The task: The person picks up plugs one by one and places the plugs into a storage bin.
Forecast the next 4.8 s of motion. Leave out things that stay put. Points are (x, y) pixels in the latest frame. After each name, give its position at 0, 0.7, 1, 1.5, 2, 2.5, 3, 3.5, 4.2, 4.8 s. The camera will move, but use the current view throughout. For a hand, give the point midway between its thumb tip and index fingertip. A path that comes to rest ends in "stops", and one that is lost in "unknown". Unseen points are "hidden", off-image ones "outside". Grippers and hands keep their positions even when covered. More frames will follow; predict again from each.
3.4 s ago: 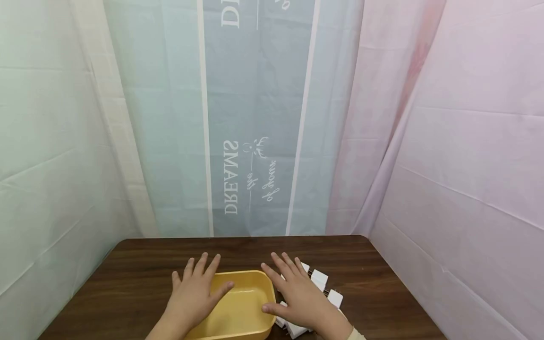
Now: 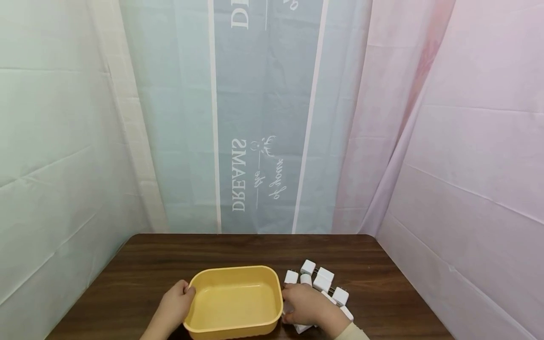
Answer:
white charger plug: (288, 309) (288, 310) (288, 308) (290, 304) (292, 298) (294, 293) (291, 289) (274, 291) (252, 297) (232, 305)
right hand: (285, 317) (285, 319) (285, 317) (288, 314) (291, 307) (293, 300) (290, 294) (273, 296) (252, 304) (233, 313)

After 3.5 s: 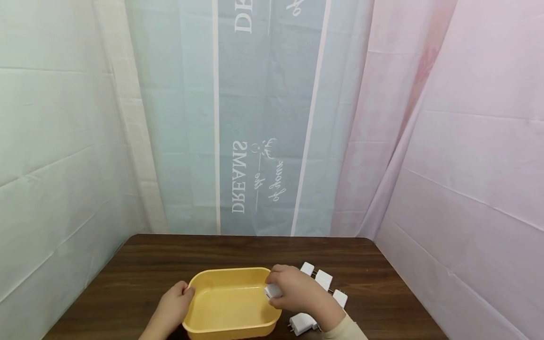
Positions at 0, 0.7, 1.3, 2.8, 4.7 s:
white charger plug: (273, 292) (252, 297) (232, 304) (205, 316) (199, 323)
right hand: (272, 297) (251, 304) (231, 313) (206, 326) (203, 328)

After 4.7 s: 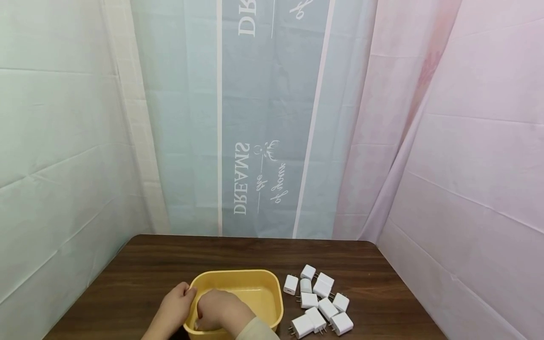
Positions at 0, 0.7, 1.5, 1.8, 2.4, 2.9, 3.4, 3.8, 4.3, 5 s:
right hand: (204, 329) (201, 331) (202, 329) (209, 323) (225, 313) (231, 309) (244, 296) (258, 282) (276, 272) (282, 277)

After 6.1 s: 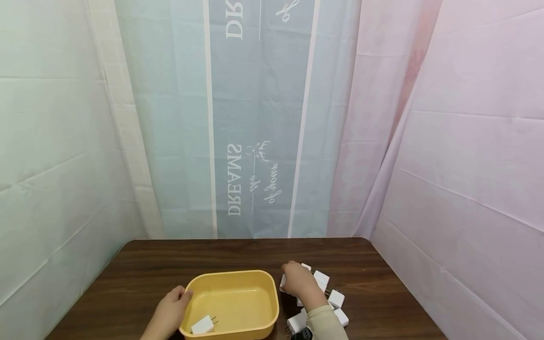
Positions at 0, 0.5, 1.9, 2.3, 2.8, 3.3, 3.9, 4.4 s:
white charger plug: (285, 282) (284, 281) (284, 276) (283, 273) (277, 270) (269, 273) (258, 280) (253, 284)
right hand: (285, 284) (286, 282) (285, 279) (284, 276) (279, 272) (272, 275) (263, 282) (257, 286)

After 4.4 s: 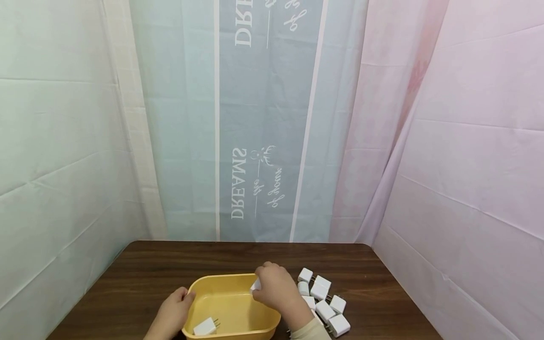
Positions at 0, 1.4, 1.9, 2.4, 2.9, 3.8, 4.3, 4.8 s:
white charger plug: (257, 286) (233, 293) (224, 296) (213, 300) (203, 304) (198, 308) stops
right hand: (259, 289) (238, 300) (230, 303) (218, 308) (209, 311) (204, 314) stops

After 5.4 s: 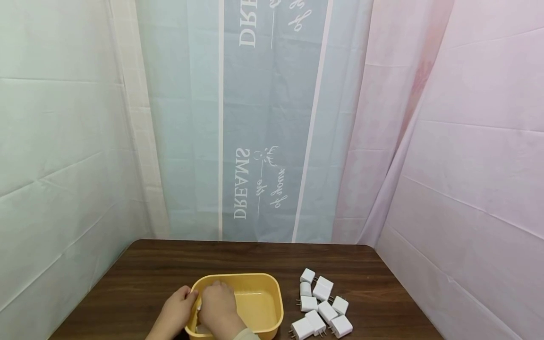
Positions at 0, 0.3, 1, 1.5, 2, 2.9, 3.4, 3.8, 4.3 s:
right hand: (206, 311) (206, 311) (208, 310) (213, 311) (221, 309) (240, 296) (250, 288) (264, 281) (281, 275)

